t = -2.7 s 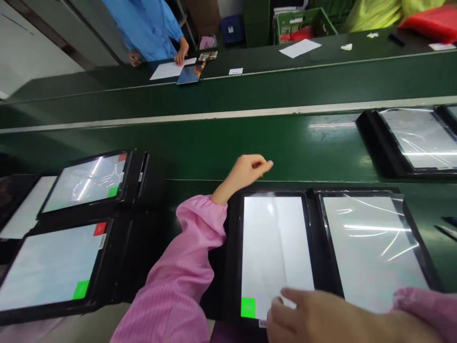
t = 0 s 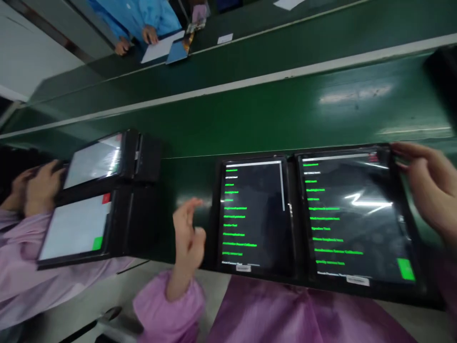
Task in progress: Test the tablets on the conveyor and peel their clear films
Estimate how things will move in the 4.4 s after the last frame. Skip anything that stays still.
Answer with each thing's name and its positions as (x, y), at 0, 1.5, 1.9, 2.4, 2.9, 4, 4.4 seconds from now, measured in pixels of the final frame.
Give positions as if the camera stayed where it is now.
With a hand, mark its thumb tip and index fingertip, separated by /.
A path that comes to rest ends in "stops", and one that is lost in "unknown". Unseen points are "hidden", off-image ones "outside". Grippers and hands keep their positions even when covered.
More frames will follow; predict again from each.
black tray holding two tablets: (295, 217) (295, 224) (294, 225) (297, 223) (299, 221) (295, 230) (295, 230)
left hand: (197, 225)/(192, 203) (225, 165)/(227, 165) (227, 166)/(227, 165) (218, 233)/(211, 210) (219, 249)/(207, 220) (235, 182)/(238, 175) (234, 185)/(238, 177)
right hand: (402, 163)/(388, 145) (401, 149)/(368, 157) (369, 149)/(368, 160) (419, 252)/(398, 248) (380, 302)/(355, 293) (327, 179)/(316, 175) (330, 180)/(317, 177)

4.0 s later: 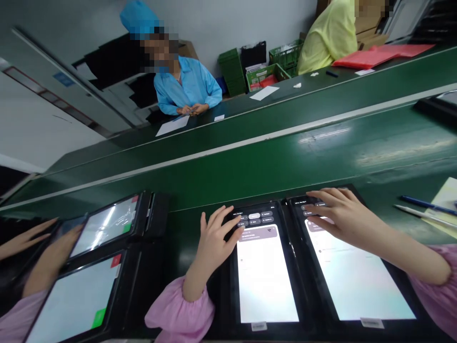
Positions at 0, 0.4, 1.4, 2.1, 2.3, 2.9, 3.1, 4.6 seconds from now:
black tray holding two tablets: (300, 267) (300, 267) (306, 257) (303, 260) (300, 262) (287, 185) (272, 157) (317, 162)
clear screen film: (264, 267) (264, 267) (264, 267) (264, 267) (264, 267) (252, 187) (250, 158) (288, 150)
left hand: (241, 225)/(242, 218) (240, 228)/(242, 220) (224, 211)/(224, 201) (239, 228)/(220, 197) (229, 228)/(217, 201) (206, 187)/(218, 183) (224, 160)/(228, 163) (335, 324)/(320, 300)
right hand: (311, 213)/(305, 209) (313, 213)/(306, 211) (354, 196)/(349, 178) (352, 203)/(351, 179) (363, 202)/(360, 183) (346, 165)/(342, 165) (320, 149)/(317, 151) (326, 193)/(324, 192)

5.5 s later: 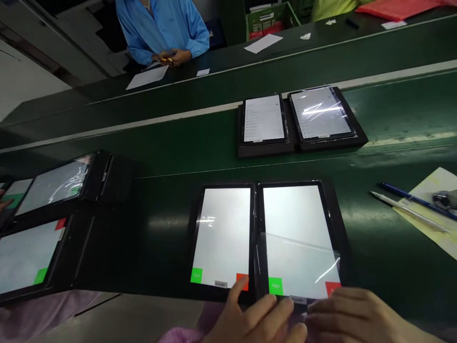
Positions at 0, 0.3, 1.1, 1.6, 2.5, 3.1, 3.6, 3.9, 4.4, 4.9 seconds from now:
clear screen film: (300, 267) (290, 278) (290, 193) (302, 170) (300, 169) (302, 167) (306, 220) (303, 246) stops
clear screen film: (223, 236) (223, 236) (223, 236) (223, 236) (223, 236) (227, 231) (223, 269) (214, 292) (198, 244) (224, 197)
left hand: (288, 324)/(290, 323) (243, 290)/(262, 305) (240, 191)/(248, 175) (283, 306)/(259, 291) (266, 261)/(246, 254) (245, 185)/(247, 187) (197, 341)/(206, 341) outside (160, 225)/(168, 230) (209, 191)/(218, 187)
right hand: outside/(310, 341) outside (307, 175)/(311, 177) (327, 157)/(334, 159) (323, 162)/(323, 161) (323, 164)/(326, 163) (344, 234)/(342, 231) (300, 304)/(267, 293) (220, 335)/(232, 320) (233, 183)/(234, 185)

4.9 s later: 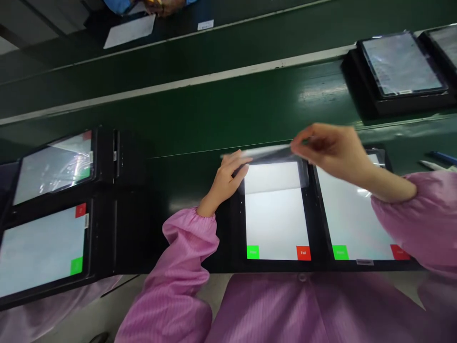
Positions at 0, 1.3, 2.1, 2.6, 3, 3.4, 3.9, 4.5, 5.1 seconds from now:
clear screen film: (271, 170) (277, 159) (272, 168) (273, 173) (276, 172) (273, 178) (273, 180) (274, 209) (274, 209)
left hand: (246, 166)/(252, 161) (264, 272)/(232, 219) (279, 260)/(284, 250) (286, 265)/(275, 238) (281, 269)/(283, 272) (294, 274)/(276, 246) (297, 280)/(277, 256) (258, 276)/(248, 251) (252, 255)/(239, 219)
right hand: (293, 151)/(294, 153) (310, 164)/(303, 155) (307, 173)/(302, 165) (304, 177)/(297, 165) (309, 182)/(301, 169) (308, 182)/(299, 171) (311, 189)/(299, 177) (378, 275)/(371, 262) (405, 222)/(400, 204)

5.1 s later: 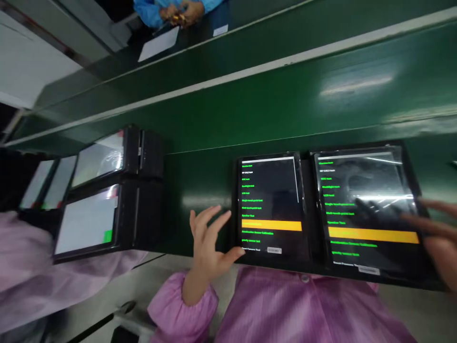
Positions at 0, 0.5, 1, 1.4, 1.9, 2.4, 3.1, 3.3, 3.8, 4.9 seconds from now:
black tray holding two tablets: (311, 212) (296, 197) (300, 199) (301, 205) (299, 209) (302, 208) (303, 209) (304, 212) stops
clear screen film: (368, 212) (346, 195) (355, 199) (354, 200) (355, 206) (355, 206) (355, 211) stops
clear screen film: (270, 205) (254, 195) (260, 200) (263, 205) (262, 204) (264, 205) (263, 209) stops
left hand: (243, 245)/(234, 211) (217, 145)/(230, 148) (221, 152)/(230, 155) (225, 156)/(233, 157) (231, 157)/(234, 157) (235, 162)/(236, 157) (233, 233)/(222, 205) (222, 218)/(219, 199) (252, 184)/(253, 176) (232, 152)/(245, 156)
right hand: (414, 229)/(403, 206) (387, 119)/(355, 130) (386, 128)/(365, 136) (384, 131)/(374, 140) (387, 133)/(375, 144) (397, 138)/(376, 145) (363, 258)/(347, 248) (351, 268)/(334, 257) (319, 174)/(315, 175) (354, 140)/(343, 147)

